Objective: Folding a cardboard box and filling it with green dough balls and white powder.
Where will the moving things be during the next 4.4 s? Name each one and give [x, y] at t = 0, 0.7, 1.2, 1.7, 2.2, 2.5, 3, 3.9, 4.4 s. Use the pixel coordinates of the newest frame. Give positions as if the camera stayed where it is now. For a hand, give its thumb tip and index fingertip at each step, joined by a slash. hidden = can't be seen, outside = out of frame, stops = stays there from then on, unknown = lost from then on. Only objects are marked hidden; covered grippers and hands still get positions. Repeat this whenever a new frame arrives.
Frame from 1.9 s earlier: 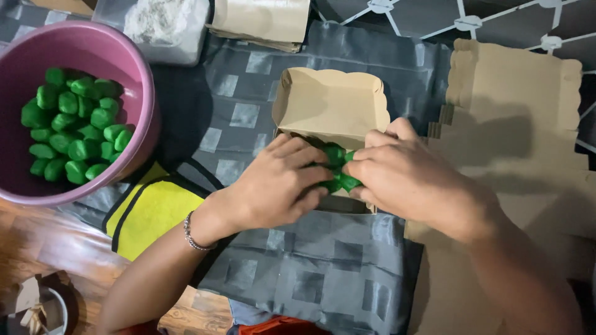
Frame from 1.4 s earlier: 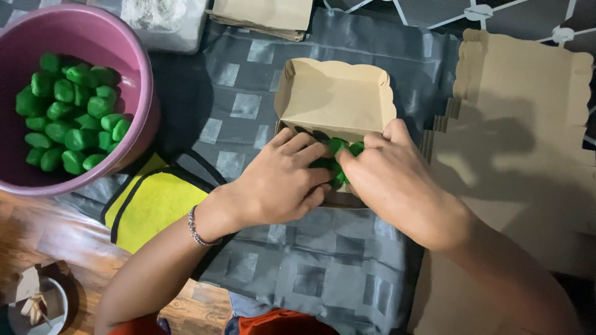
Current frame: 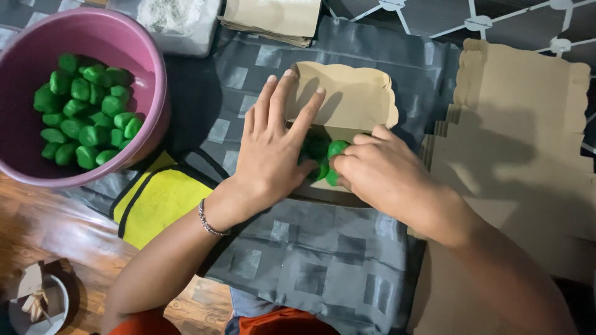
handful of green dough balls: [325, 159] [315, 158] [316, 159] [306, 138] [282, 134] stops
left hand: [313, 164]/[321, 93] [296, 130]/[294, 70] [287, 125]/[294, 70] [278, 90]/[280, 86] [274, 83]/[274, 73] [276, 83]/[276, 73] [273, 87]/[275, 74] [281, 84]/[276, 55] [277, 94]/[265, 53]
right hand: [340, 178]/[351, 179] [331, 174]/[339, 174] [335, 174]/[346, 180] [335, 153]/[330, 151] [235, 13]/[237, 19] [187, 17]/[173, 5] [196, 24]/[188, 20] [177, 12]/[176, 6] [269, 94]/[256, 88]

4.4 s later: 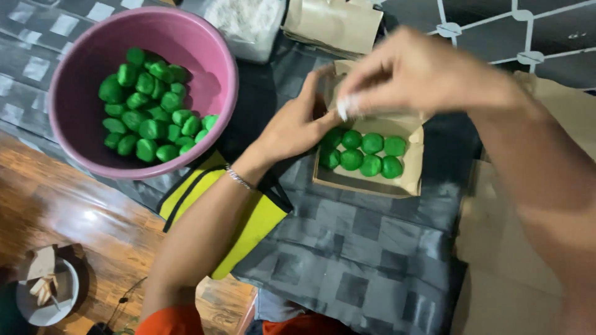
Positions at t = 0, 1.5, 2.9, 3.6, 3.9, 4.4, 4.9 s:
left hand: [347, 111]/[333, 70] [342, 100]/[336, 87] [335, 109]/[327, 91] [334, 112]/[321, 103] [330, 114]/[322, 104] [333, 112]/[327, 93] [345, 113]/[333, 91]
right hand: [349, 112]/[335, 105] [347, 170]/[336, 180] [352, 151]/[349, 148] [271, 39]/[263, 25] [285, 19]/[269, 27] [240, 11]/[245, 13] [250, 13]/[249, 6]

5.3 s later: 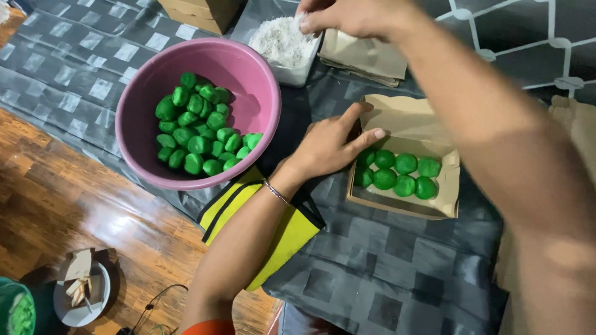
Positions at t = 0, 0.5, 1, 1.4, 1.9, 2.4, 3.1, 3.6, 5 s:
pinch of white shredded coconut: [303, 23] [419, 169] [412, 205] [406, 204] [409, 202] [405, 200] [402, 199] [394, 196] [394, 196]
left hand: [380, 135]/[368, 110] [390, 153]/[375, 104] [374, 220]/[397, 127] [376, 217]/[394, 128] [384, 202]/[393, 120] [382, 138]/[366, 93] [379, 136]/[364, 94] [382, 142]/[371, 103] [372, 128]/[353, 126]
right hand: [303, 26]/[299, 19] [418, 172]/[406, 165] [408, 208]/[410, 213] [411, 199]/[402, 211] [419, 203]/[415, 211] [422, 202]/[416, 197] [416, 207]/[409, 202] [426, 207]/[406, 204] [285, 39]/[294, 43]

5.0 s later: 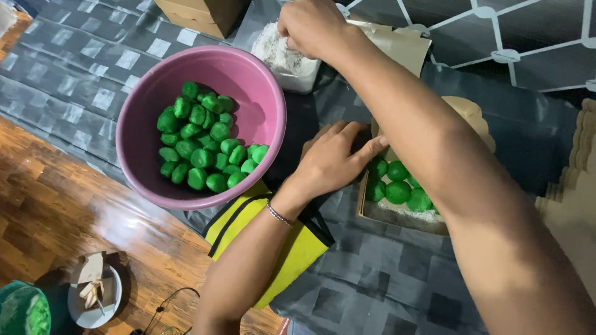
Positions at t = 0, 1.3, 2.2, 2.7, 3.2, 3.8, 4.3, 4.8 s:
left hand: [384, 140]/[363, 135] [388, 137]/[368, 134] [435, 246]/[418, 232] [378, 227]/[389, 240] [379, 149]/[380, 158] [397, 162]/[389, 168] [395, 163]/[393, 169] [388, 154]/[384, 161]
right hand: [289, 41]/[299, 45] [300, 29]/[300, 22] [442, 221]/[436, 213] [459, 219]/[460, 235] [388, 212]/[388, 214] [425, 219]/[423, 221] [438, 222]/[440, 224] [411, 223]/[421, 222]

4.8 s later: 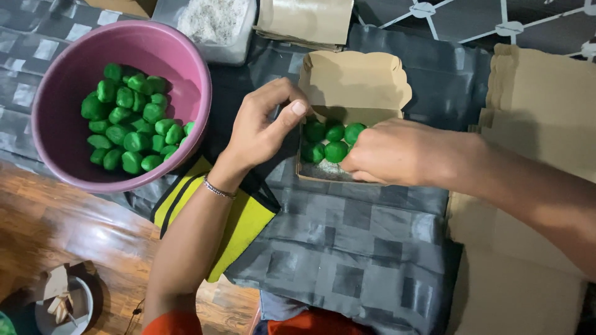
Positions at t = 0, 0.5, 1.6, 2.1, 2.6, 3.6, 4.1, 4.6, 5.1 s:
yellow cloth with black trim: [219, 216] [208, 207] [230, 222] [233, 218] [229, 217] [234, 210] [237, 208] [235, 214] [227, 219]
left hand: [305, 102]/[308, 114] [272, 232]/[235, 217] [266, 180]/[265, 173] [269, 184]/[263, 172] [273, 182]/[263, 169] [267, 179]/[263, 168] [266, 177]/[263, 167] [267, 181]/[264, 168] [273, 172]/[264, 171]
right hand: [353, 177]/[363, 174] [367, 169]/[351, 171] [352, 164]/[362, 168] [273, 267]/[261, 253] [218, 276]/[206, 227] outside [216, 311]/[224, 295] [250, 261]/[232, 231] [212, 243]/[218, 197]

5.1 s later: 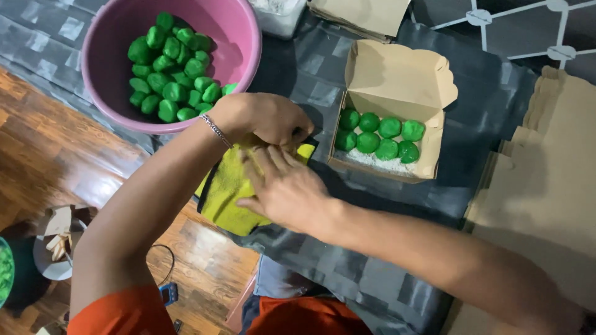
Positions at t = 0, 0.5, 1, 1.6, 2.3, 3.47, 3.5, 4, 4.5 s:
brown cardboard box with lid: [393, 110] [393, 110] [393, 110] [393, 110] [393, 110] [391, 107] [391, 108] [398, 105] [395, 135]
yellow cloth with black trim: [246, 184] [255, 179] [256, 178] [258, 178] [263, 182] [270, 180] stops
left hand: [299, 149]/[290, 146] [291, 157]/[288, 143] [292, 156]/[289, 143] [291, 153]/[291, 142] [310, 143]/[305, 131] [346, 81]/[344, 68] [346, 82]/[346, 69] [341, 94]/[355, 69] [328, 164]/[375, 85]
right hand: [233, 200]/[245, 159] [275, 277]/[274, 281] [240, 218]/[247, 225] [248, 278]/[208, 251] [486, 119]/[449, 114] [456, 97]/[458, 81] [455, 97]/[458, 82] [454, 112]/[456, 84] [475, 147]/[443, 107]

